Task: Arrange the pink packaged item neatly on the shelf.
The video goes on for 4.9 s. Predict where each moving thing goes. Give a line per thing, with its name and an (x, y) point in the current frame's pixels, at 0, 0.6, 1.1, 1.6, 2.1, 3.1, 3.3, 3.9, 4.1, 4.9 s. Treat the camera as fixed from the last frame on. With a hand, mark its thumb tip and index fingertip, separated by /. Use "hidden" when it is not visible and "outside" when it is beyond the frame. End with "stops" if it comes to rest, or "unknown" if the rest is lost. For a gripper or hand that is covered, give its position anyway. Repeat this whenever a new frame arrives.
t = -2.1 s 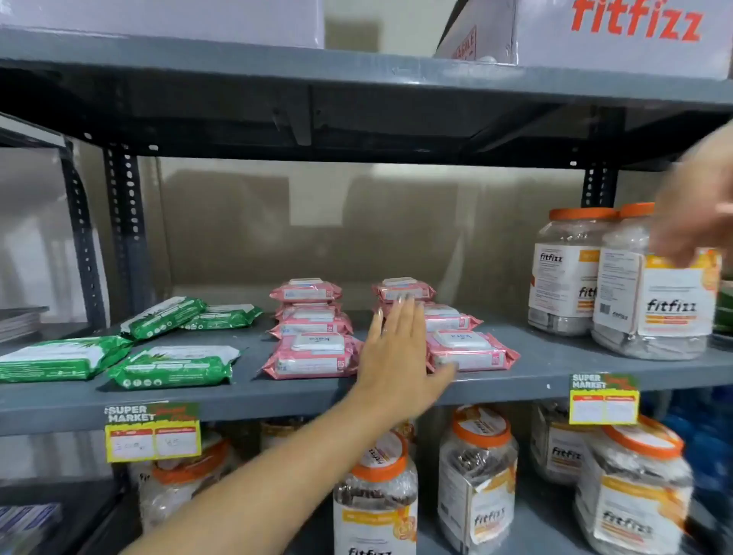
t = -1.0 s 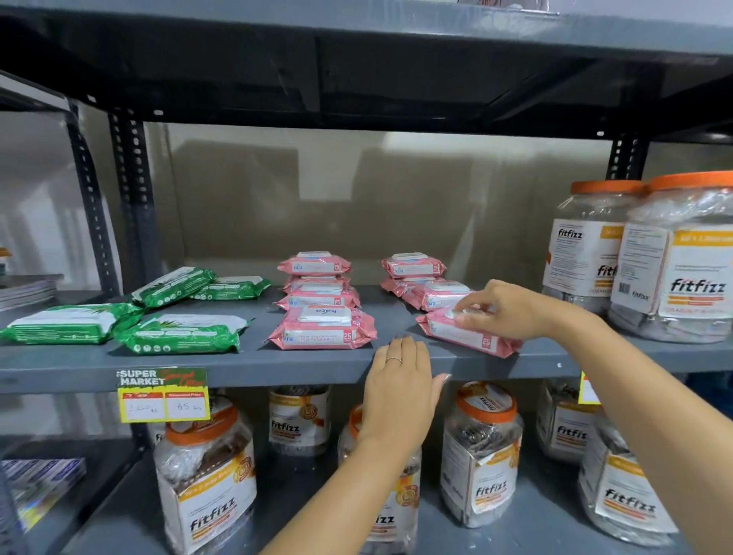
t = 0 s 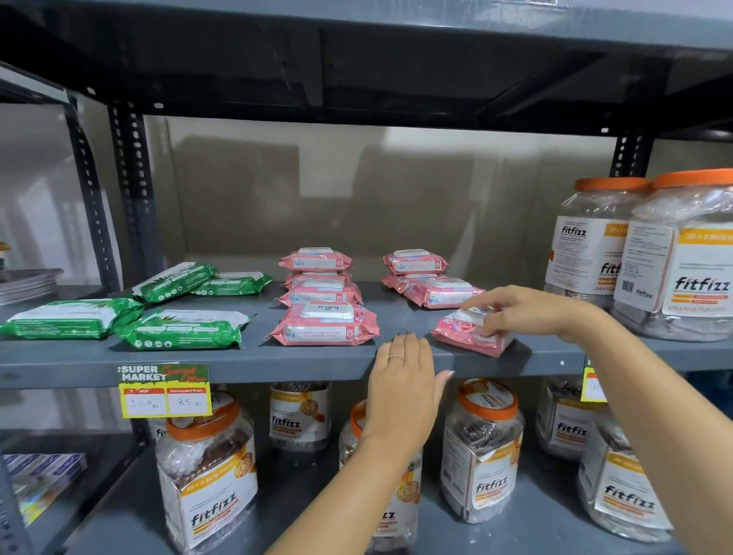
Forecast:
pink wet wipes pack: (446, 293) (446, 293) (444, 289) (443, 285) (473, 296) (469, 295) (467, 296) (473, 299) (473, 299) (428, 297)
left hand: (445, 374)/(414, 347) (445, 373)/(415, 346) (445, 377)/(415, 348) (447, 377)/(417, 347) (447, 372)/(416, 344) (445, 378)/(416, 347) (445, 378)/(415, 346) (447, 376)/(417, 347) (443, 375)/(414, 343) (294, 378)/(266, 353)
right hand: (476, 330)/(455, 307) (452, 324)/(454, 306) (439, 305)/(432, 276) (454, 298)/(424, 275) (490, 316)/(444, 276) (476, 296)/(451, 283) (462, 287)/(454, 266) (453, 296)/(449, 281) (448, 295)/(447, 286) (334, 329)/(308, 305)

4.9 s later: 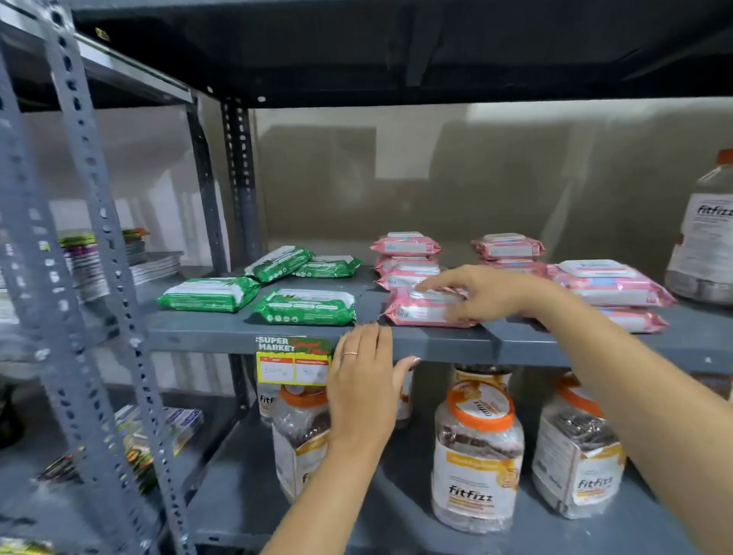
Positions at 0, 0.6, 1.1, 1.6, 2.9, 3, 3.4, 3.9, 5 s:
pink wet wipes pack: (428, 307) (454, 314) (446, 311) (443, 309) (449, 316) stops
pink wet wipes pack: (410, 278) (410, 278) (410, 278) (410, 278) (443, 270) (444, 281) stops
right hand: (447, 311)/(417, 287) (434, 304)/(426, 286) (436, 297)/(431, 282) (433, 316)/(425, 278) (445, 282)/(421, 248) (450, 298)/(425, 259) (436, 276)/(424, 264) (434, 253)/(423, 252) (436, 283)/(429, 257)

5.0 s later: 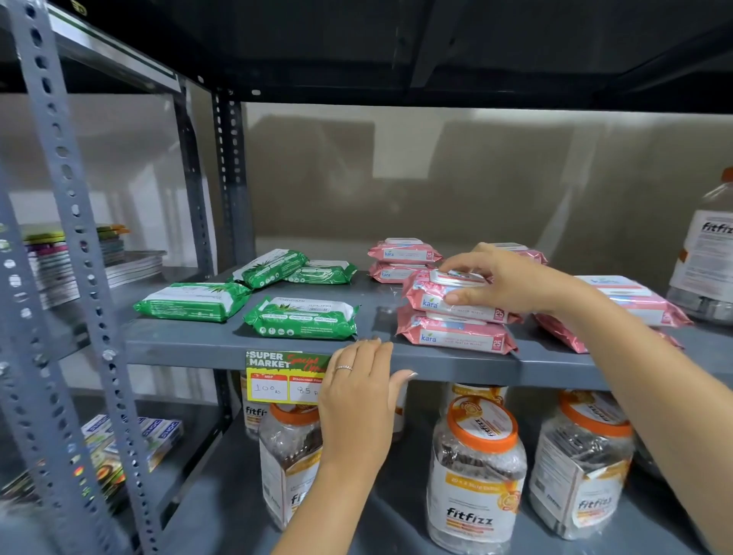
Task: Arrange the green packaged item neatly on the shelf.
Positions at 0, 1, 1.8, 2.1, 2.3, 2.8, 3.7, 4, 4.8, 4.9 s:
green wet wipes pack: (192, 301) (180, 301) (289, 287) (294, 295) (293, 295) (286, 301) (299, 301) stops
green wet wipes pack: (269, 268) (269, 268) (269, 268) (269, 268) (269, 268) (269, 268) (269, 268) (269, 268) (266, 257) (280, 247)
left hand: (407, 368)/(385, 347) (237, 353)/(223, 335) (239, 352)/(228, 334) (242, 355)/(229, 334) (243, 357)/(230, 334) (240, 355)/(229, 335) (237, 357)/(229, 337) (242, 357)/(232, 339) (238, 352)/(232, 335) (238, 353)/(231, 335)
right hand: (445, 297)/(435, 269) (199, 278)/(214, 265) (274, 293)/(284, 269) (282, 296)/(275, 266) (269, 287)/(288, 287) (262, 271)/(298, 288) (271, 288)/(295, 288) (268, 249)/(276, 227) (289, 263)/(260, 246) (297, 255)/(271, 232)

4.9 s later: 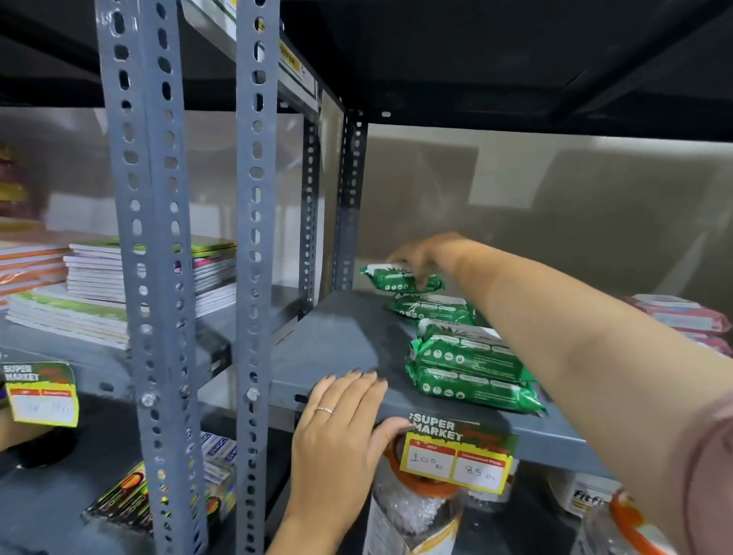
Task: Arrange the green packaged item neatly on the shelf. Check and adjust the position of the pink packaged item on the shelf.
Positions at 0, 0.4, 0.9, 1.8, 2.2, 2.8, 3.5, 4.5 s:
pink wet wipes pack: (729, 386) (729, 386) (729, 386) (729, 386) (701, 382) (684, 381) (702, 380) (702, 380)
green wet wipes pack: (401, 278) (437, 293) stops
left hand: (404, 414)/(382, 385) (405, 414)/(382, 385) (404, 420)/(380, 387) (461, 443)/(438, 384) (631, 530)/(618, 447) (620, 518)/(616, 444) (618, 514)/(611, 441) (682, 529)/(645, 418)
right hand: (426, 290)/(392, 261) (455, 298)/(433, 273) (427, 312)/(431, 286) (510, 336)/(517, 275) (659, 366)/(653, 328) (657, 369)/(637, 338) outside outside

